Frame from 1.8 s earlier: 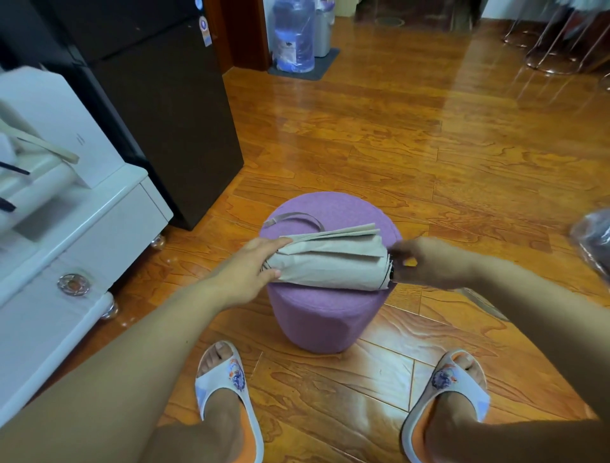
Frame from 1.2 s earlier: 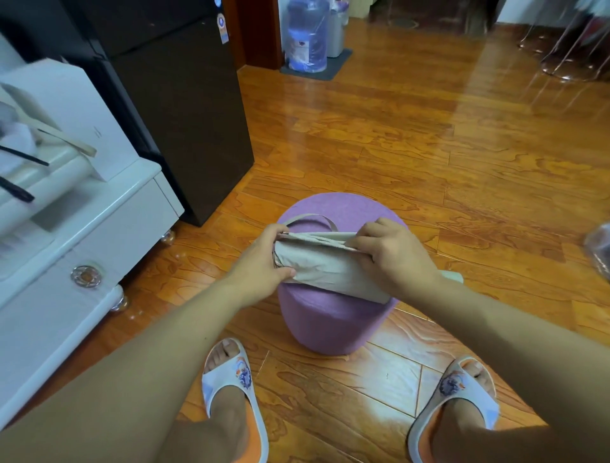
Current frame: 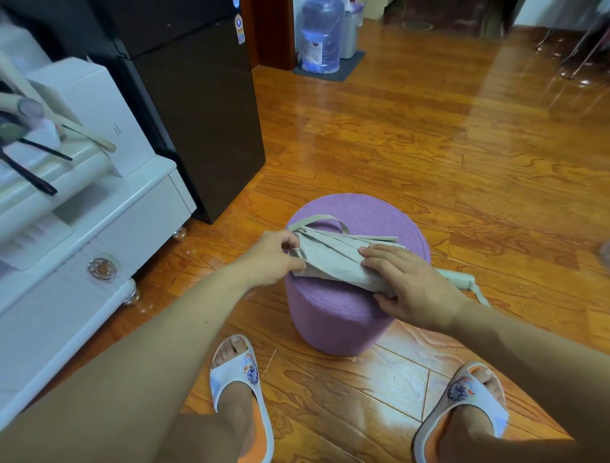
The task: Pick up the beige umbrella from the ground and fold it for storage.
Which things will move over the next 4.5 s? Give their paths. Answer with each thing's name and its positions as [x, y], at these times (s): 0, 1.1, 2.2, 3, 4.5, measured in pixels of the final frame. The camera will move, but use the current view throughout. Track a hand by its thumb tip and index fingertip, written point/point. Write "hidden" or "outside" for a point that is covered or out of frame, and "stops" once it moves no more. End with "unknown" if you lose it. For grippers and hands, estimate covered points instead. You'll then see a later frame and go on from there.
beige folding umbrella: [355, 262] [355, 259] [357, 260] [371, 263] [359, 277]
left hand: [302, 265]/[302, 254] [307, 239]/[298, 236] [315, 252]/[313, 240] [312, 268]/[351, 243] [294, 280]/[300, 233]
right hand: [379, 294]/[365, 263] [376, 296]/[366, 261] [375, 298]/[365, 261] [409, 288]/[413, 250] [365, 297]/[367, 255]

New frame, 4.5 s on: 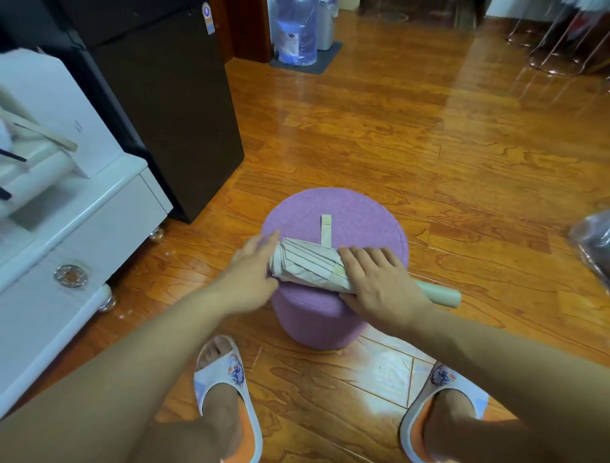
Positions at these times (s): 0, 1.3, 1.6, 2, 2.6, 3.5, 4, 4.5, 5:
beige folding umbrella: [338, 271] [353, 272] [353, 272] [343, 268] [345, 274] [336, 270] [349, 279] [319, 271] [303, 278]
left hand: [272, 278]/[277, 229] [298, 266]/[330, 241] [315, 284]/[298, 257] [309, 275]/[301, 252] [300, 282]/[330, 264] [297, 281]/[337, 273] [299, 261]/[294, 274] [324, 220]/[334, 238] [338, 241]/[338, 241]
right hand: [345, 291]/[346, 249] [337, 219]/[345, 213] [330, 242]/[335, 228] [333, 241]/[330, 242] [332, 243]/[333, 246] [335, 277]/[321, 271] [411, 287]/[418, 279] [428, 354]/[442, 348] [385, 436]/[417, 441]

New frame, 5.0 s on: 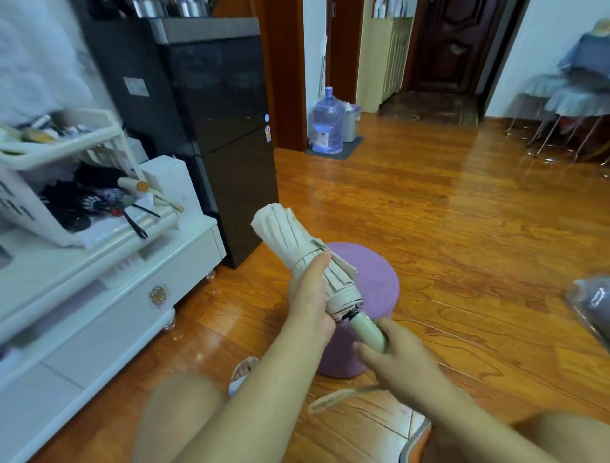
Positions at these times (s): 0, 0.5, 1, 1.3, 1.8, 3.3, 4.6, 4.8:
beige folding umbrella: [317, 272] [343, 303] [368, 346] [365, 323] [357, 348] [208, 297] [135, 238] [113, 192]
left hand: [334, 255]/[336, 259] [368, 319]/[362, 319] [392, 371]/[384, 363] [368, 341]/[342, 325] [376, 369]/[361, 345] [134, 240]/[151, 247] [67, 208]/[98, 217] [62, 284]/[49, 274]
right hand: [354, 353]/[370, 355] [416, 273]/[382, 257] [377, 258]/[382, 220] [376, 256]/[393, 250] [381, 262]/[388, 257] [207, 318]/[211, 300] [168, 247]/[186, 259] [146, 208]/[162, 220]

